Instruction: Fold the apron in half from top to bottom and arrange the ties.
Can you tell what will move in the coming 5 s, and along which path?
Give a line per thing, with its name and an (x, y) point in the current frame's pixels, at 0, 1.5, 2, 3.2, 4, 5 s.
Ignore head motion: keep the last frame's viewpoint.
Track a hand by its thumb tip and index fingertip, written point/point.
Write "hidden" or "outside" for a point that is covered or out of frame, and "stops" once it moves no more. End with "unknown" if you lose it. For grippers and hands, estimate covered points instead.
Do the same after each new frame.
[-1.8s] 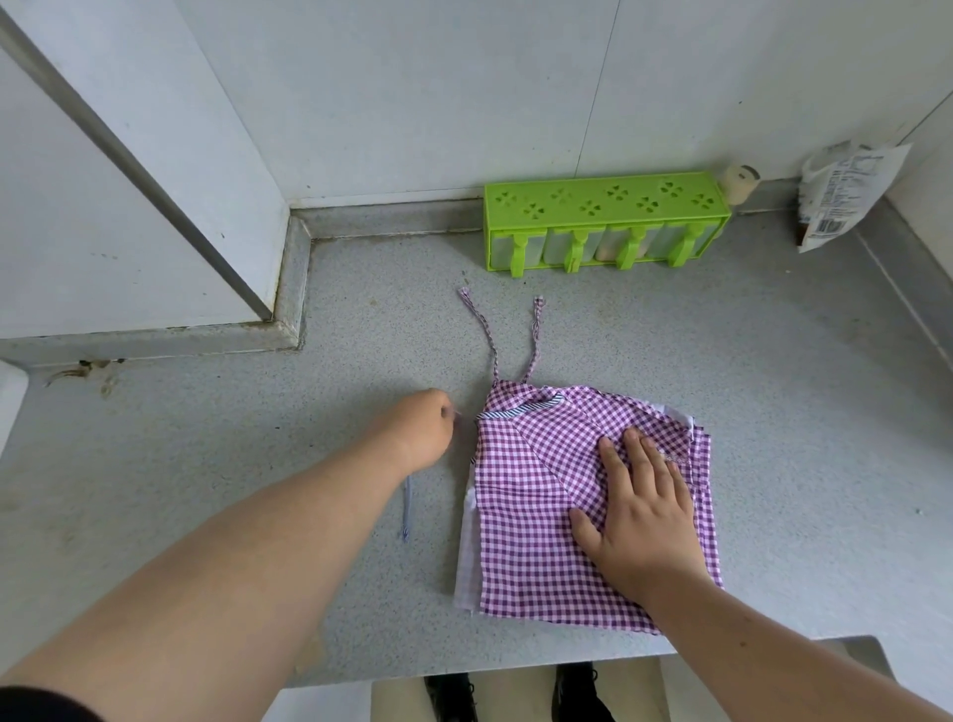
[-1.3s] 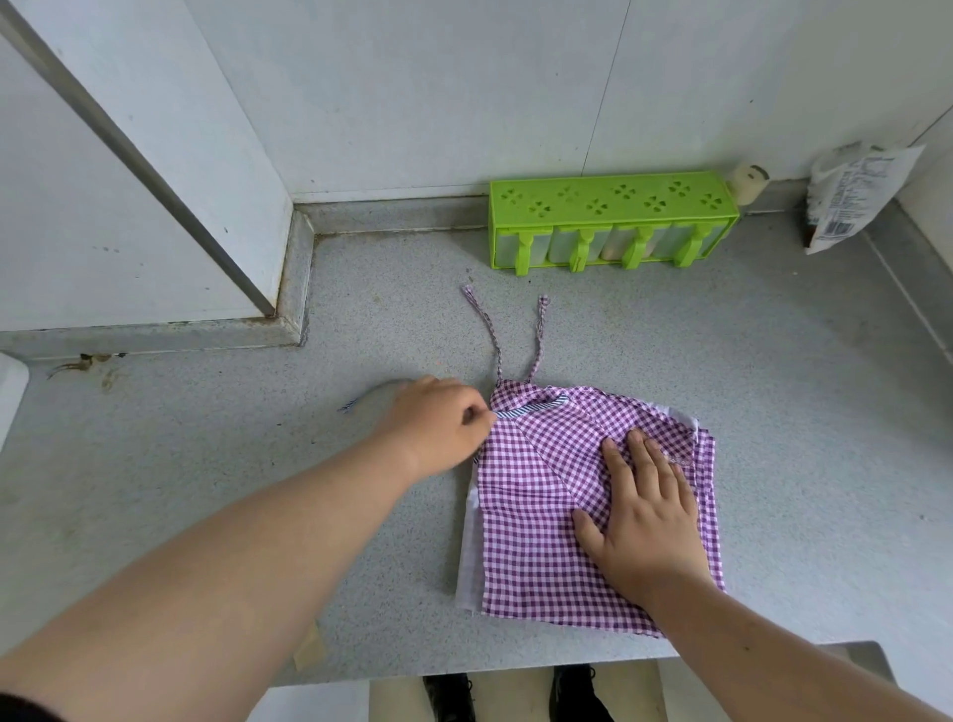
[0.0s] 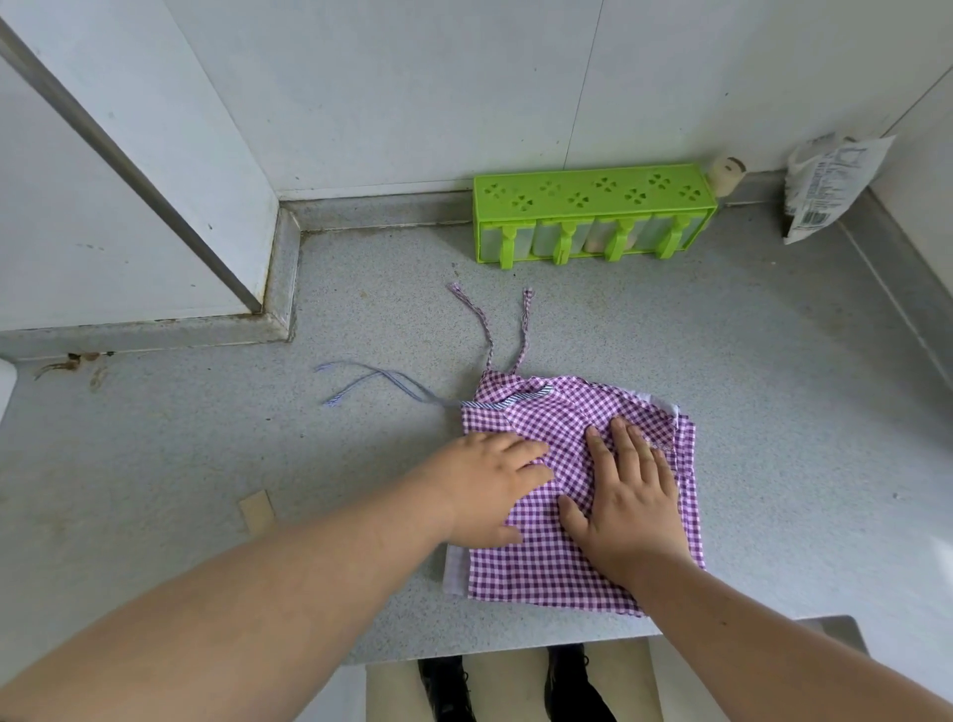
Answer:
purple and white checkered apron with ties: (576, 494) (581, 472) (568, 479) (556, 459) stops
left hand: (526, 529)/(549, 460) (498, 520)/(492, 527) (498, 458)/(497, 456) (527, 456)/(523, 401) (552, 485)/(524, 402) (503, 469)/(552, 425)
right hand: (563, 488)/(598, 424) (625, 574)/(608, 543) (658, 506)/(661, 498) (612, 404)/(630, 408) (598, 412)/(608, 367) (582, 432)/(569, 386)

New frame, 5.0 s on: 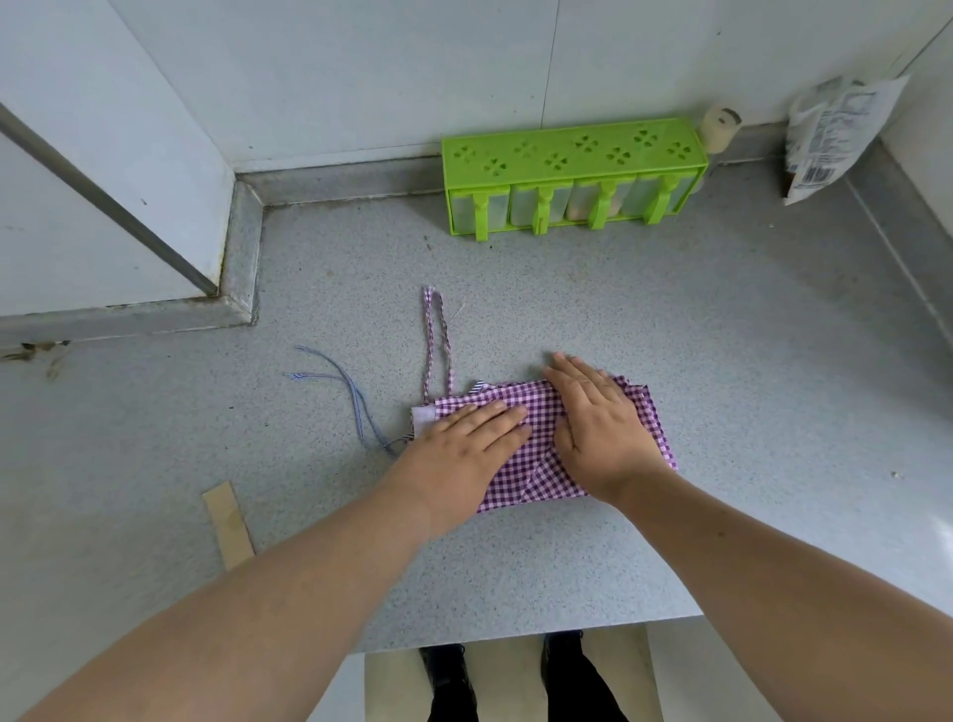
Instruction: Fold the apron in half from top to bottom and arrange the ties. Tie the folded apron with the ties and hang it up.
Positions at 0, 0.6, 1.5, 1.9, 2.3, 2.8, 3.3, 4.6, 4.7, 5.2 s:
purple and white checkered apron with ties: (539, 445) (538, 445) (534, 444) (531, 443) (554, 432) (550, 440) (545, 463) (557, 509) (553, 510) (547, 525)
left hand: (479, 454)/(529, 407) (468, 446)/(475, 407) (458, 451)/(467, 421) (458, 443)/(459, 407) (455, 439)/(461, 408) (453, 431)/(464, 408) (408, 453)/(430, 479) (514, 452)/(534, 430) (544, 468)/(559, 449) (581, 458)/(545, 426)
right hand: (561, 414)/(549, 366) (553, 404)/(551, 357) (494, 367)/(481, 370) (503, 360)/(488, 361) (502, 471)/(498, 424) (483, 481)/(479, 408) (469, 422)/(504, 448) (595, 406)/(582, 420) (583, 416)/(576, 426) (593, 427)/(589, 446)

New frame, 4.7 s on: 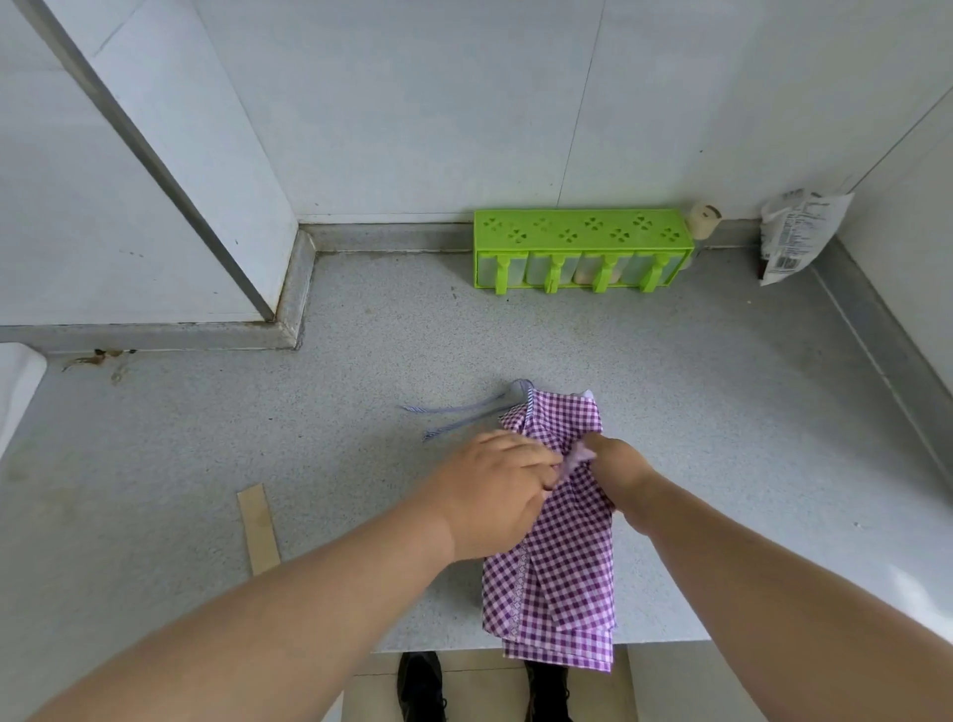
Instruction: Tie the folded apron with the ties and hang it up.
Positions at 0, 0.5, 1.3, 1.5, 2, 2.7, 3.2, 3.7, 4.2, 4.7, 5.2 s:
purple and white checkered apron with ties: (551, 529) (544, 545) (550, 548) (551, 549) (555, 547) (554, 545) (556, 546) (548, 547) (547, 547) (550, 546) (539, 553)
left hand: (547, 483)/(559, 472) (577, 484)/(546, 456) (606, 488)/(592, 453) (609, 491)/(590, 464) (602, 464)/(602, 482) (603, 472)/(604, 467) (608, 468)/(599, 478) (603, 475)/(584, 481) (597, 464)/(588, 472) stops
right hand: (581, 448)/(574, 459) (589, 459)/(585, 477) (624, 490)/(624, 500) (626, 489)/(623, 492) (629, 482)/(639, 497) (607, 458)/(616, 469) (609, 484)/(614, 477) (633, 466)/(628, 474) (613, 473)/(596, 460) (598, 473)/(596, 463) (588, 470)/(578, 481)

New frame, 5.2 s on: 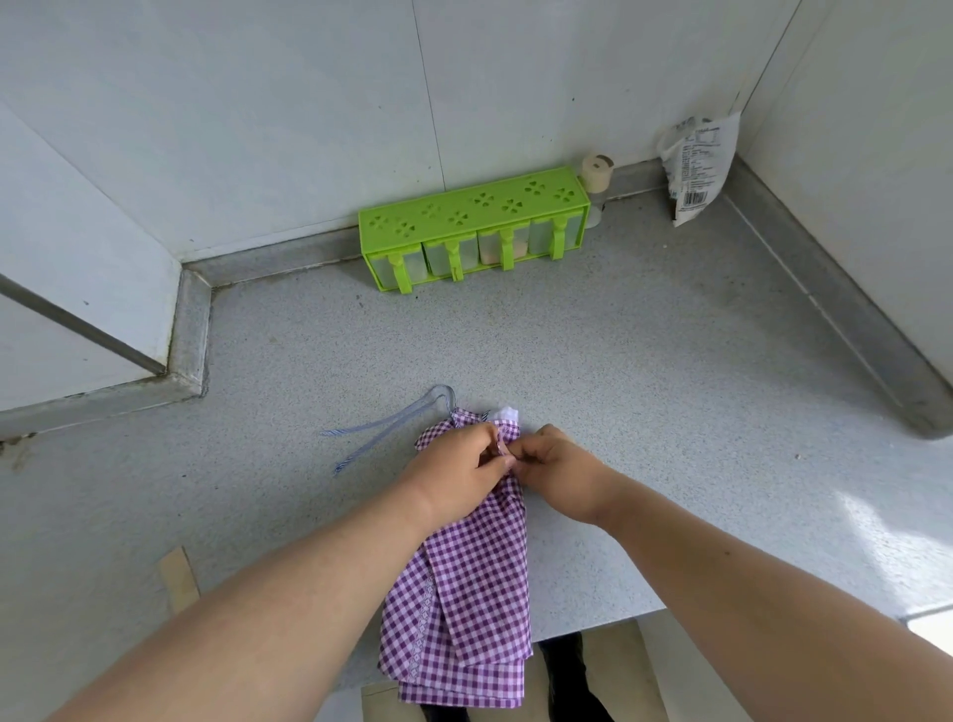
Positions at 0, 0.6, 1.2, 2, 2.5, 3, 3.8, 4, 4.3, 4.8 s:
purple and white checkered apron with ties: (466, 561) (467, 575) (477, 573) (494, 566) (535, 559) stops
left hand: (513, 453)/(507, 460) (515, 457)/(514, 464) (512, 457)/(512, 472) (511, 443)/(516, 442) (502, 436)/(499, 449) (514, 440)/(507, 454) (522, 449)/(519, 454) (519, 443)/(519, 451) (520, 446)/(515, 449) (522, 443)/(517, 442)
right hand: (509, 462)/(498, 476) (499, 485)/(507, 490) (511, 505)/(512, 488) (544, 459)/(551, 461) (573, 470)/(570, 474) (532, 463)/(531, 465) (554, 450)/(537, 469) (545, 452)/(530, 463) (531, 435)/(527, 446) (519, 442)/(509, 448)

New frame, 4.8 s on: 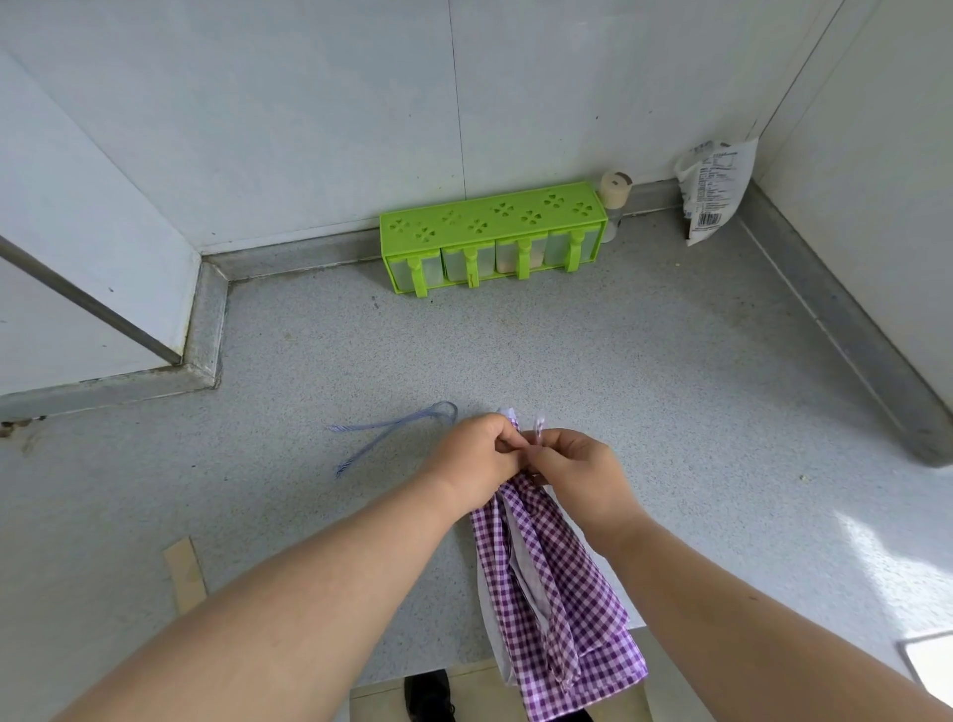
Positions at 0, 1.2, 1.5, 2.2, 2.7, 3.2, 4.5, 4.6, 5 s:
purple and white checkered apron with ties: (542, 569) (549, 572) (554, 572) (555, 565) (558, 565) (541, 552) (421, 537) (405, 533) (359, 551)
left hand: (533, 450)/(529, 449) (529, 446)/(541, 448) (524, 443)/(535, 450) (496, 433)/(497, 448) (495, 425)/(484, 446) (500, 437)/(497, 457) (404, 401)/(410, 424) (389, 393)/(391, 424) (332, 386)/(329, 423)
right hand: (530, 449)/(520, 455) (544, 457)/(541, 454) (534, 454)/(557, 459) (546, 474)/(565, 500) (548, 460)/(550, 482) (539, 470)/(539, 486) (378, 440)/(398, 434) (371, 429)/(388, 433) (349, 430)/(355, 459)

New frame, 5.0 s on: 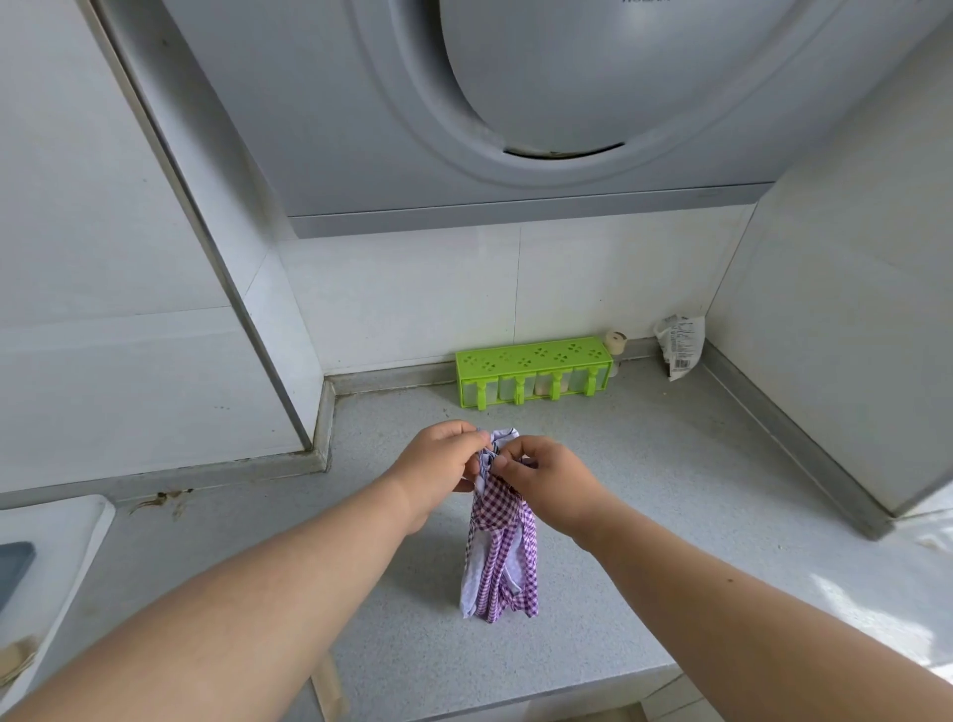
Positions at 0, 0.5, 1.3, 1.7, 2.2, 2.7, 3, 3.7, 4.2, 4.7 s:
purple and white checkered apron with ties: (500, 531) (499, 536) (501, 551) (501, 554) (499, 557) stops
left hand: (486, 434)/(489, 452) (482, 440)/(479, 453) (476, 433)/(488, 423) (475, 423)/(483, 409) (481, 432)/(485, 421) (468, 431)/(475, 462) (480, 466)/(476, 467) (476, 462)/(472, 471) (471, 465)/(468, 476) (472, 457)/(468, 467)
right hand: (496, 458)/(498, 475) (504, 457)/(501, 469) (500, 438)/(497, 448) (506, 446)/(503, 442) (473, 456)/(465, 458) (482, 454)/(480, 468) (481, 452)/(480, 464) (480, 452)/(488, 455) (488, 467)/(475, 458) (488, 441)/(479, 467)

